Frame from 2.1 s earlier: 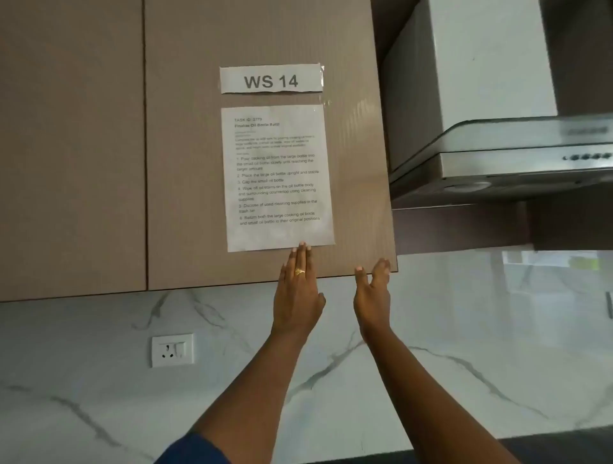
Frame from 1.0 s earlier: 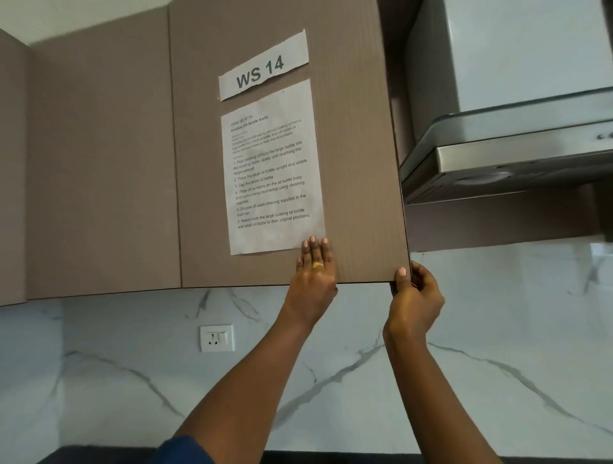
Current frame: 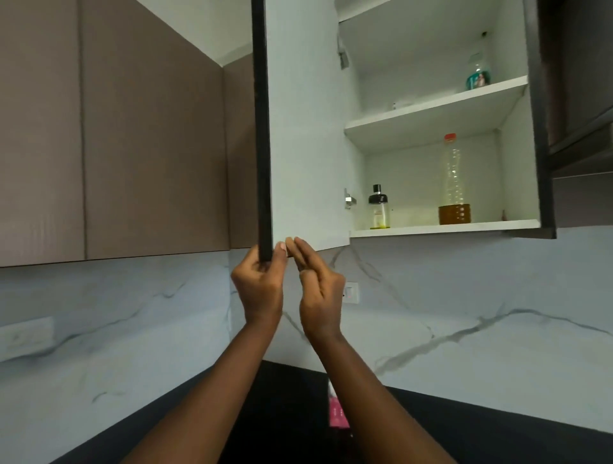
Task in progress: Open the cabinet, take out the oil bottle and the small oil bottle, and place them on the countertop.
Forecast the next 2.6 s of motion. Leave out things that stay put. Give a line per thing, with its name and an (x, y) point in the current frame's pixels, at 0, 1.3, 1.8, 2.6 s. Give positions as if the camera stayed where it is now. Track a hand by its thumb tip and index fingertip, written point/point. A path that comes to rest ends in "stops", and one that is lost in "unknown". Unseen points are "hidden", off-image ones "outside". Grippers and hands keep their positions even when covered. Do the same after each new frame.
brown cabinet door with paper signs: (302, 120) (237, 149) stops
left hand: (283, 242)/(285, 252) (377, 249)/(378, 251) (400, 214)/(370, 211) (396, 213)/(383, 212)
right hand: (304, 265)/(297, 236) (403, 219)/(405, 210) (440, 191)/(475, 179) (441, 193)/(468, 180)

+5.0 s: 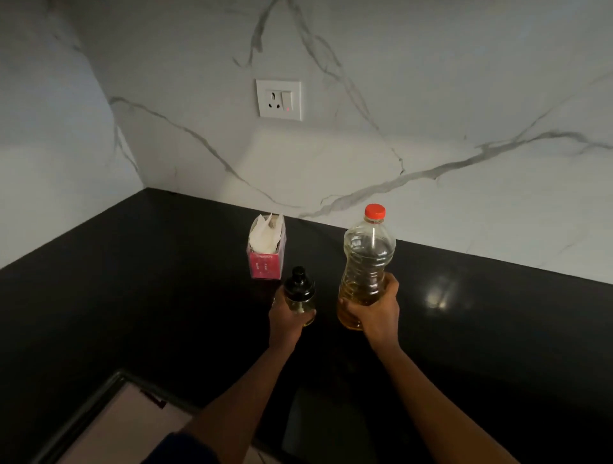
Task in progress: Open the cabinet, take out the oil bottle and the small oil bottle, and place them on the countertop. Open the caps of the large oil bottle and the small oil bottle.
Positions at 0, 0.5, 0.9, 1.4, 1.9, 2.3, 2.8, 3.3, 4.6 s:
large plastic oil bottle: (365, 271) (357, 276) (359, 270) (351, 273) (357, 276) (357, 276) (358, 274) (361, 270) (361, 261)
small glass oil bottle: (301, 304) (299, 302) (305, 297) (297, 289) (297, 289) (297, 289) (297, 289) (297, 289) (302, 299)
red bottle cap: (374, 211) (368, 227) (372, 220) (365, 216) (366, 219) (366, 221) (383, 204) (382, 321) hidden
left hand: (317, 312)/(292, 286) (312, 312)/(291, 286) (321, 309)/(295, 282) (365, 258)/(335, 217) (384, 249)/(357, 220) (385, 246)/(353, 221) (385, 249)/(356, 220) (385, 246)/(356, 218) (321, 306)/(300, 280)
right hand: (341, 303)/(378, 271) (336, 304)/(371, 276) (334, 300)/(372, 272) (354, 209)/(377, 200) (356, 214)/(367, 212) (350, 210)/(377, 211) (374, 211)/(381, 207) (374, 329)/(385, 316) (286, 266)/(309, 264)

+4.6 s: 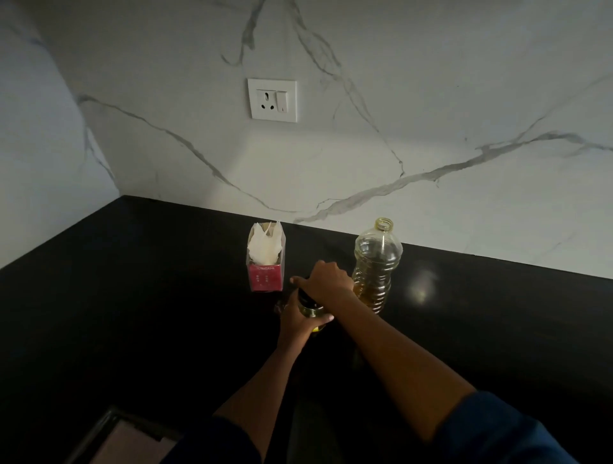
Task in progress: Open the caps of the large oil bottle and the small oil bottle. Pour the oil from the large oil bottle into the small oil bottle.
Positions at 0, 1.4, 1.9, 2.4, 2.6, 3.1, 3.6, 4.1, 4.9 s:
large plastic oil bottle: (374, 270) (374, 270) (374, 270) (374, 270) (374, 270) (374, 270) (374, 270) (372, 274) (352, 270)
small glass oil bottle: (312, 313) (308, 324) (309, 324) (301, 316) (294, 316) (291, 318) stops
black dispenser cap: (310, 299) (306, 310) (306, 307) (302, 281) (308, 272) (311, 298) (312, 304) stops
left hand: (332, 319)/(306, 291) (322, 329)/(306, 308) (321, 327)/(298, 303) (319, 329)/(299, 303) (313, 330)/(291, 304) (307, 333)/(287, 307) (308, 332)/(285, 306) (313, 335)/(289, 307) (309, 336)/(291, 306)
right hand: (294, 279)/(317, 275) (289, 309)/(298, 295) (278, 304)/(301, 288) (287, 284)/(287, 266) (296, 274)/(296, 257) (308, 313)/(306, 273) (316, 306)/(310, 277) (345, 286)/(394, 265) (338, 277)/(360, 247)

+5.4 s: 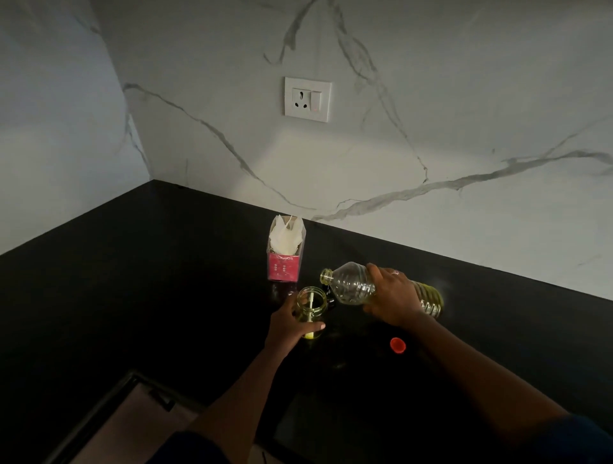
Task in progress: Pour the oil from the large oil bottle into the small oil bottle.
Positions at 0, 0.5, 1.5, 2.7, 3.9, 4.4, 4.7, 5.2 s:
large plastic oil bottle: (381, 291) (392, 297) (390, 288) (390, 282) stops
right hand: (359, 305)/(365, 263) (366, 310)/(366, 268) (365, 305)/(359, 262) (366, 300)/(356, 261) stops

